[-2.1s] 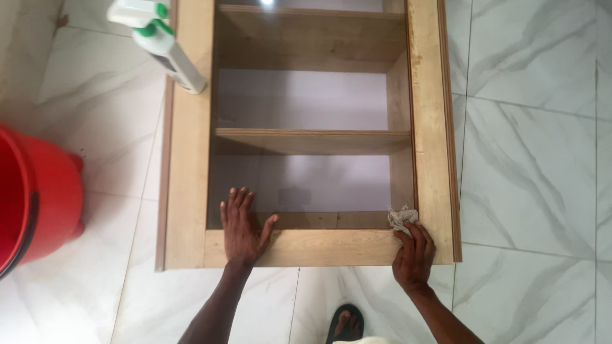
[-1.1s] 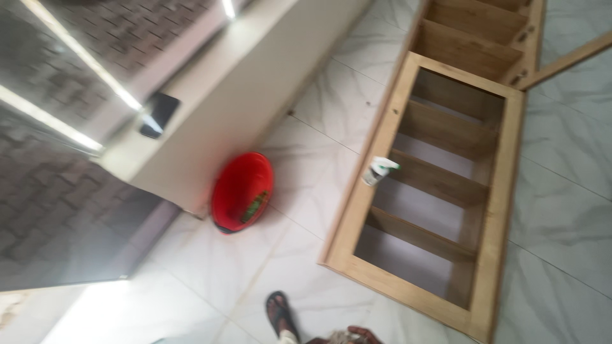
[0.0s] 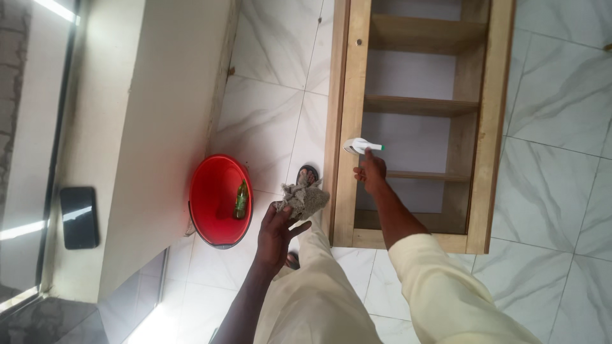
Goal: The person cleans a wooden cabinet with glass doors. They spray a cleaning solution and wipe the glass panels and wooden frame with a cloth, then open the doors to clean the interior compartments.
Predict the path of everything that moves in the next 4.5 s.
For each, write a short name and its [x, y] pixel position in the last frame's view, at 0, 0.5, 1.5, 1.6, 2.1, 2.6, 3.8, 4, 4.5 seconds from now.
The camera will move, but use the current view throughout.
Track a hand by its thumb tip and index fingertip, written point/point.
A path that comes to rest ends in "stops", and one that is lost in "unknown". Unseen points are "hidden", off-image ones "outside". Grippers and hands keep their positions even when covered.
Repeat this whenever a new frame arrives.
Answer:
white spray bottle with green nozzle: [360, 146] [386, 152] outside outside outside outside hidden hidden hidden
grey cleaning cloth: [303, 200] [319, 135] [229, 5] [229, 5] [229, 5] [229, 5] hidden hidden hidden
left hand: [287, 214]/[290, 208] [305, 149]/[308, 145] [244, 51]/[246, 56] [243, 50]/[245, 56] [251, 35]/[253, 43] [303, 10]/[303, 18] outside outside outside
right hand: [370, 153]/[363, 162] [387, 153]/[390, 156] outside outside [250, 4]/outside [349, 12]/[354, 13] outside/[376, 7] [374, 13]/[383, 21] [368, 53]/[371, 59]

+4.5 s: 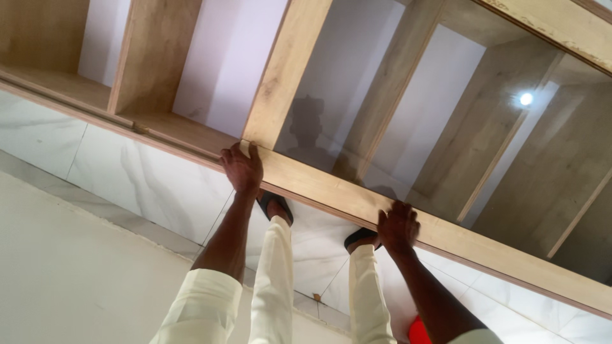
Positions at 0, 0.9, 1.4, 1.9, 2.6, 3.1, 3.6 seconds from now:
wood-framed glass cabinet door: [469, 119] [469, 119] [469, 119] [469, 119] [469, 119] [475, 111] [526, 114]
left hand: [254, 144]/[239, 146] [248, 148]/[231, 153] [245, 143]/[232, 152] [230, 150]/[227, 161] [231, 150]/[233, 150] [229, 149]/[233, 148] [407, 156]/[417, 136]
right hand: [381, 210]/[392, 206] [390, 216]/[394, 217] [391, 218]/[394, 220] [377, 222]/[361, 226] [371, 200]/[359, 210] [375, 214]/[372, 207] [415, 238]/[412, 210]

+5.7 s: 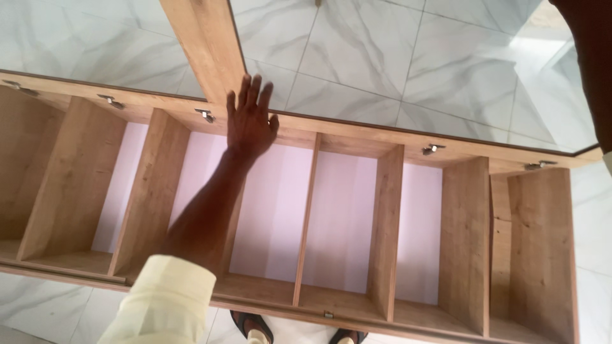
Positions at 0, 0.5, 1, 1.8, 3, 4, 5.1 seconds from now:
wood-framed glass cabinet door: [411, 43] [417, 49] [421, 52] [428, 27] stops
left hand: [271, 117]/[267, 84] [299, 195]/[295, 171] [294, 194]/[289, 171] outside/[287, 320] outside outside outside

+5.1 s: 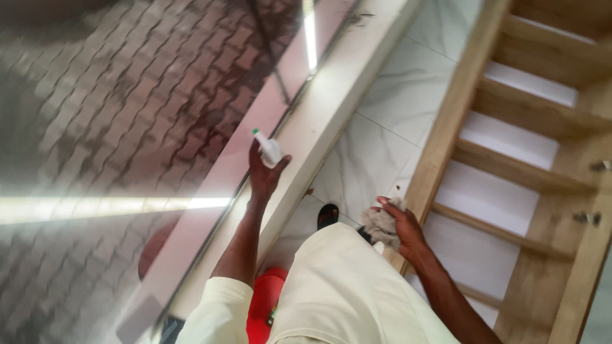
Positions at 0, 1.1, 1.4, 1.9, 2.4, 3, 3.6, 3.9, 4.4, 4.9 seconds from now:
white spray bottle with green nozzle: [269, 150] [482, 280] [526, 231] [555, 180] [556, 167] [540, 182] [545, 203] [542, 206] [545, 215] [538, 212]
grey cleaning cloth: [382, 224] [441, 342] [469, 302] [461, 260] [460, 242] [459, 226] [451, 221] [518, 250] [537, 244] [540, 244]
left hand: [289, 158]/[256, 138] [485, 297]/[493, 283] [530, 247]/[537, 236] [558, 195]/[565, 184] [562, 177]/[564, 175] [547, 191]/[553, 187] [545, 212]/[548, 208] [540, 214]/[543, 210] [542, 222]/[542, 217] [537, 220]/[535, 216]
right hand: [384, 202]/[375, 199] outside/[482, 342] [516, 299]/[509, 297] [488, 243]/[489, 238] [470, 219]/[458, 223] [483, 216]/[493, 215] [471, 212]/[481, 214] [535, 237]/[543, 239] [547, 237]/[557, 238] [549, 237]/[559, 238]

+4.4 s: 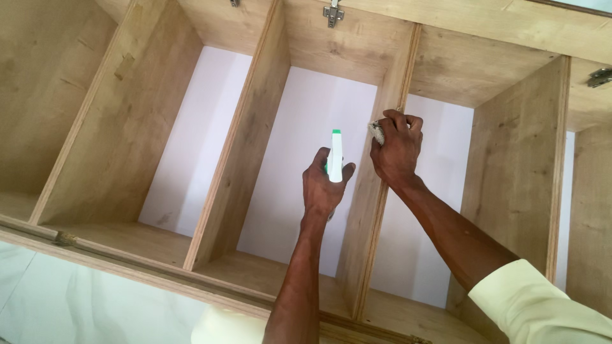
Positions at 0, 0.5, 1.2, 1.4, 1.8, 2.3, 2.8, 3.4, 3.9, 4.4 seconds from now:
white spray bottle with green nozzle: [335, 160] [328, 174] [323, 181] [339, 188] [335, 189] [318, 183] [312, 197] [297, 214] stops
grey cleaning cloth: [378, 133] [379, 130] [383, 130] [383, 130] [383, 131] [383, 128] [383, 129] [374, 131] [375, 137] [295, 83]
left hand: [353, 166]/[337, 160] [349, 177]/[337, 175] [344, 180]/[329, 182] [357, 191]/[343, 189] [351, 190]/[333, 188] [337, 190]/[318, 166] [318, 219]/[308, 188] [275, 159]/[260, 145] [270, 129]/[238, 87] [265, 104]/[238, 63]
right hand: [378, 141]/[377, 125] [378, 139]/[379, 124] [382, 137]/[383, 125] [383, 137]/[384, 124] [383, 138]/[383, 125] [381, 137]/[383, 123] [381, 137]/[383, 124] [372, 139]/[373, 127] [368, 140]/[372, 127] [300, 72]/[299, 68]

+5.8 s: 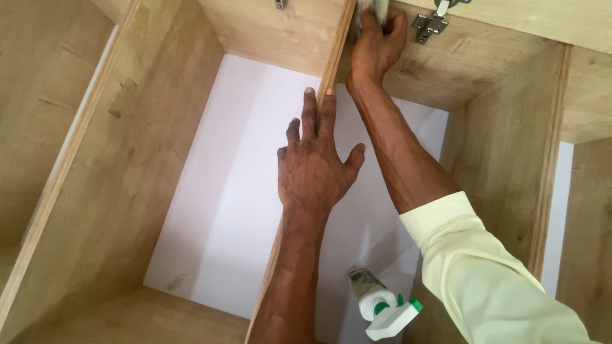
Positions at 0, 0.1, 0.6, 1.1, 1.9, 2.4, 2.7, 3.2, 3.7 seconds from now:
grey cleaning cloth: [371, 13] [372, 14] [367, 72] [392, 88] [358, 84] [408, 88] [418, 81] [469, 90] [458, 95]
right hand: [365, 23]/[372, 21] [365, 17]/[374, 18] [375, 67]/[379, 65] [394, 86]/[399, 87] [358, 85]/[360, 85] [413, 89]/[413, 87] [434, 66]/[451, 58] [480, 93]/[486, 89] [461, 100]/[480, 101]

